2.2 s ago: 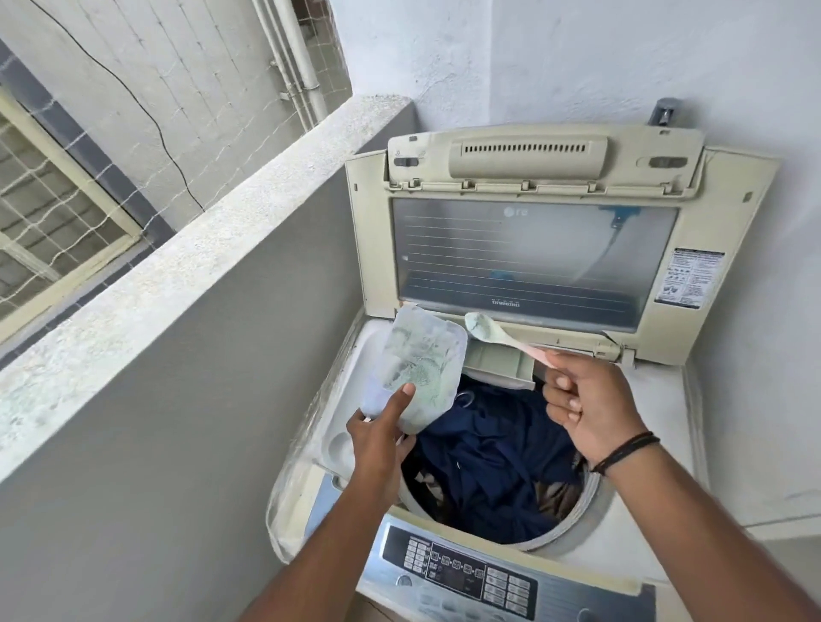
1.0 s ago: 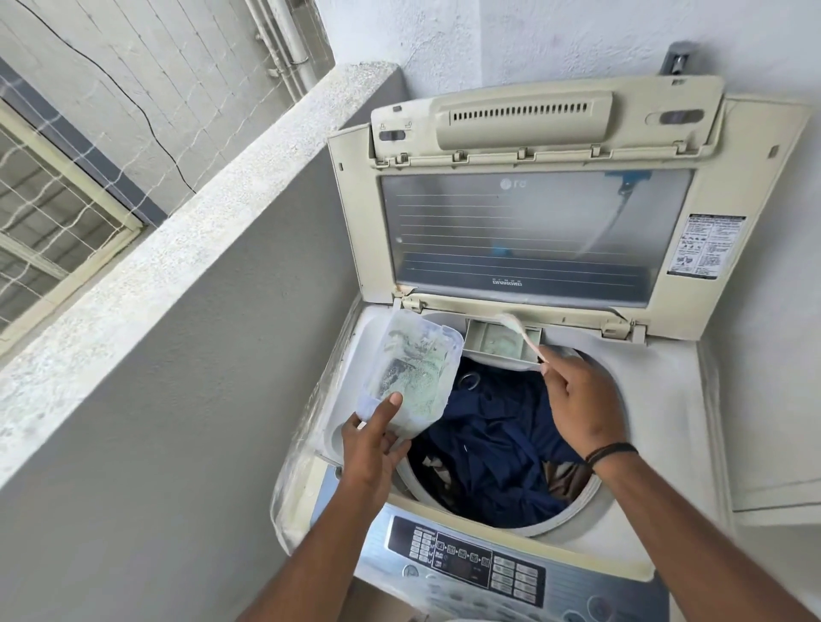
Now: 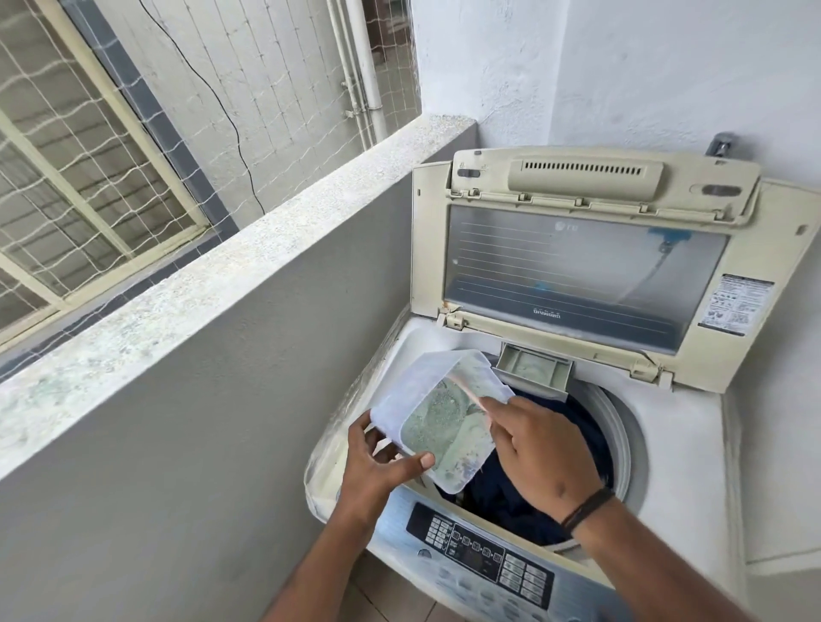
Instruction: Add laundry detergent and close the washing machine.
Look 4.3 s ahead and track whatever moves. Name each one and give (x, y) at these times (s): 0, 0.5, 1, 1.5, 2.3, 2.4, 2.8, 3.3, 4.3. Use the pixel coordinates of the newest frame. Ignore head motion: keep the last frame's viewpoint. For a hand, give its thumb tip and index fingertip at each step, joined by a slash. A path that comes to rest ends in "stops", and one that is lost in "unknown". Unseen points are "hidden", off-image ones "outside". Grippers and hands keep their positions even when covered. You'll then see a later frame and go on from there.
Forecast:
translucent plastic detergent tub: (441, 418) (458, 412) (448, 393) (464, 353) (458, 383) (458, 383) (453, 377) (453, 385) (466, 389)
pink and white plastic spoon: (476, 398) (459, 432) (481, 410) (553, 340) (554, 379) (557, 378) (562, 374) (481, 383) (496, 379)
left hand: (434, 466)/(389, 410) (455, 463)/(402, 408) (445, 426)/(400, 409) (468, 373)/(428, 376) (446, 400)/(424, 409) (444, 399)/(424, 408) (440, 397)/(428, 403) (438, 417)/(410, 398) (466, 435)/(411, 385)
right hand: (491, 421)/(476, 396) (469, 431)/(451, 426) (511, 420)/(495, 415) (582, 356)/(566, 350) (569, 386)/(556, 380) (572, 389)/(561, 377) (578, 397)/(568, 377) (506, 406)/(490, 386) (505, 406)/(495, 386)

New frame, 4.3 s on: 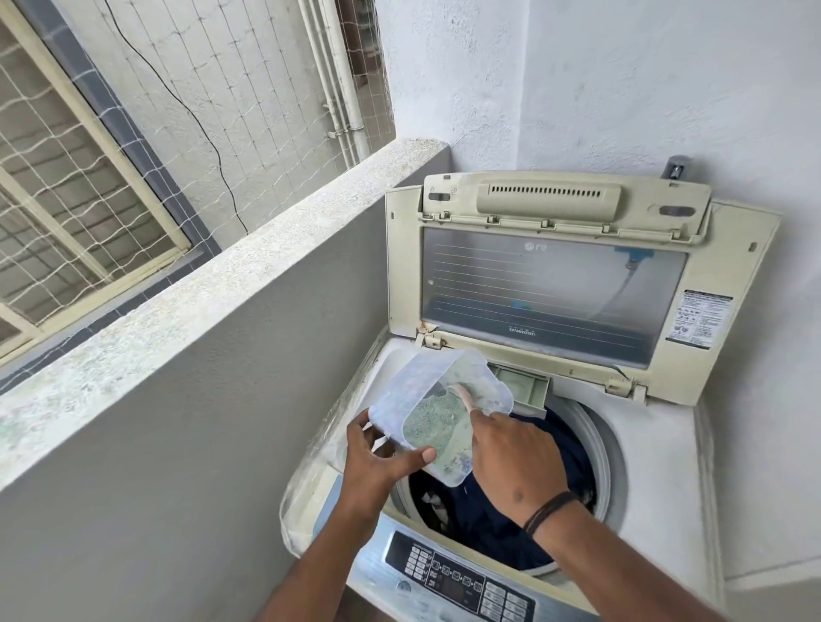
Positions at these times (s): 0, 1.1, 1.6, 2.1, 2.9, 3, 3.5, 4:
translucent plastic detergent tub: (440, 413) (432, 383) (434, 372) (434, 384) (425, 389) (421, 390) (390, 429) (250, 461)
pink and white plastic spoon: (470, 401) (469, 384) (533, 361) (538, 393) (541, 365) (530, 353) (395, 415) (263, 439)
left hand: (439, 462)/(386, 410) (429, 405)/(403, 411) (429, 383)/(417, 400) (425, 398)/(420, 414) (416, 403)/(402, 415) (410, 401)/(393, 416) (352, 440)/(355, 435) (159, 490)/(234, 479)
right hand: (478, 429)/(469, 408) (497, 399)/(484, 393) (556, 376)/(544, 368) (552, 398)/(543, 396) (558, 381)/(547, 368) (554, 367)/(544, 363) (423, 406)/(418, 420) (289, 399)/(301, 375)

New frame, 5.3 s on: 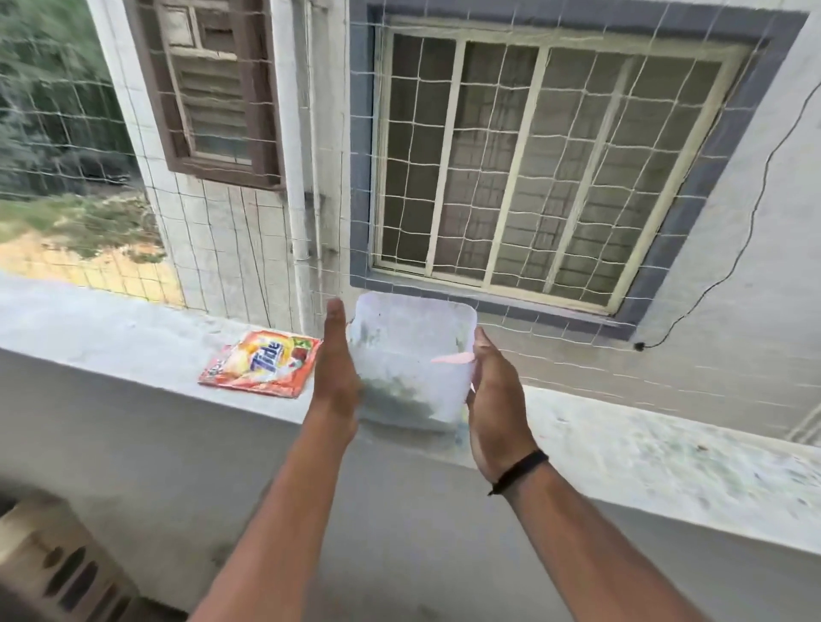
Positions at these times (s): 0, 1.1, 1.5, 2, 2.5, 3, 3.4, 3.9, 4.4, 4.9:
translucent plastic detergent tub: (410, 362) (500, 386) hidden hidden hidden hidden hidden hidden hidden hidden
left hand: (339, 296)/(353, 298) outside outside outside outside outside outside outside unknown
right hand: (472, 336)/(460, 321) outside outside outside outside outside outside outside unknown

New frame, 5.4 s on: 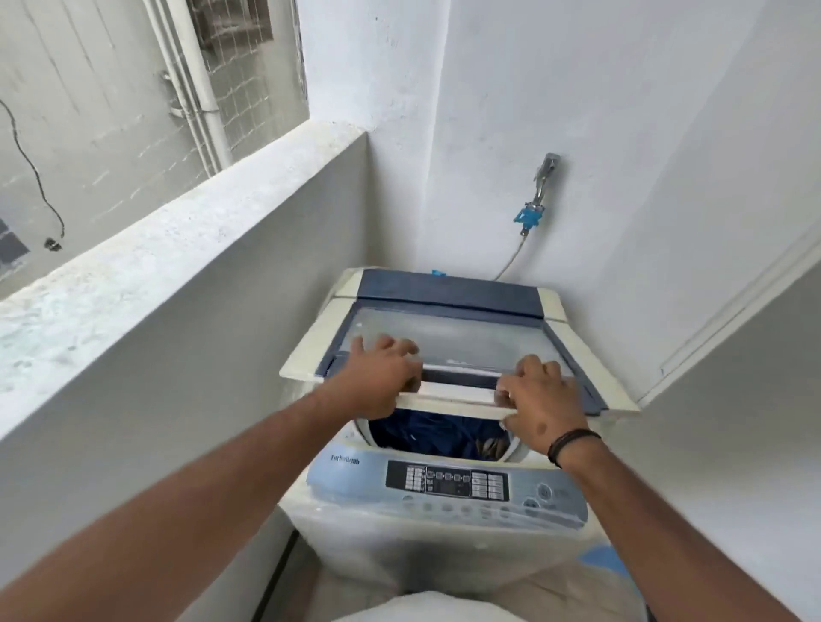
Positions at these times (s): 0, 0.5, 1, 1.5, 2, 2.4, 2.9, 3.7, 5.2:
washing machine lid with window: (452, 344) (440, 370) stops
left hand: (384, 391)/(412, 383) (391, 454)/(399, 443) (398, 502)/(409, 428) (386, 538)/(402, 424) (390, 537)/(403, 424) (390, 531)/(402, 425) (392, 531)/(403, 424) (393, 531)/(403, 425) (391, 522)/(402, 424)
right hand: (509, 414)/(502, 402) (476, 451)/(484, 453) (522, 495)/(537, 467) (517, 545)/(545, 499) (522, 532)/(546, 491) (504, 564)/(549, 508) (501, 571)/(555, 512) (492, 556)/(521, 508) (460, 562)/(480, 515)

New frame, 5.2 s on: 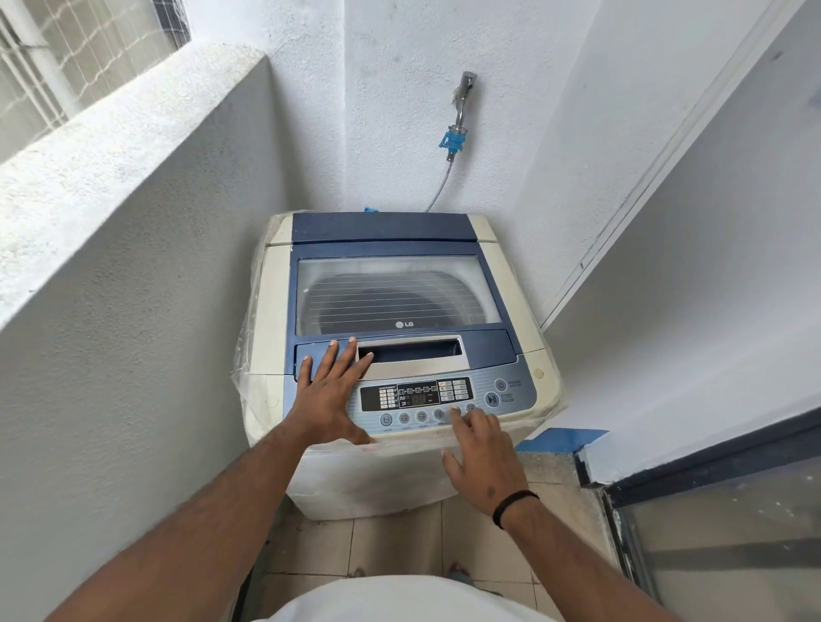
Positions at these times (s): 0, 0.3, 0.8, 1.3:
right hand: (443, 451)/(452, 411) (484, 444)/(499, 401) (483, 458)/(503, 399) (490, 449)/(499, 394)

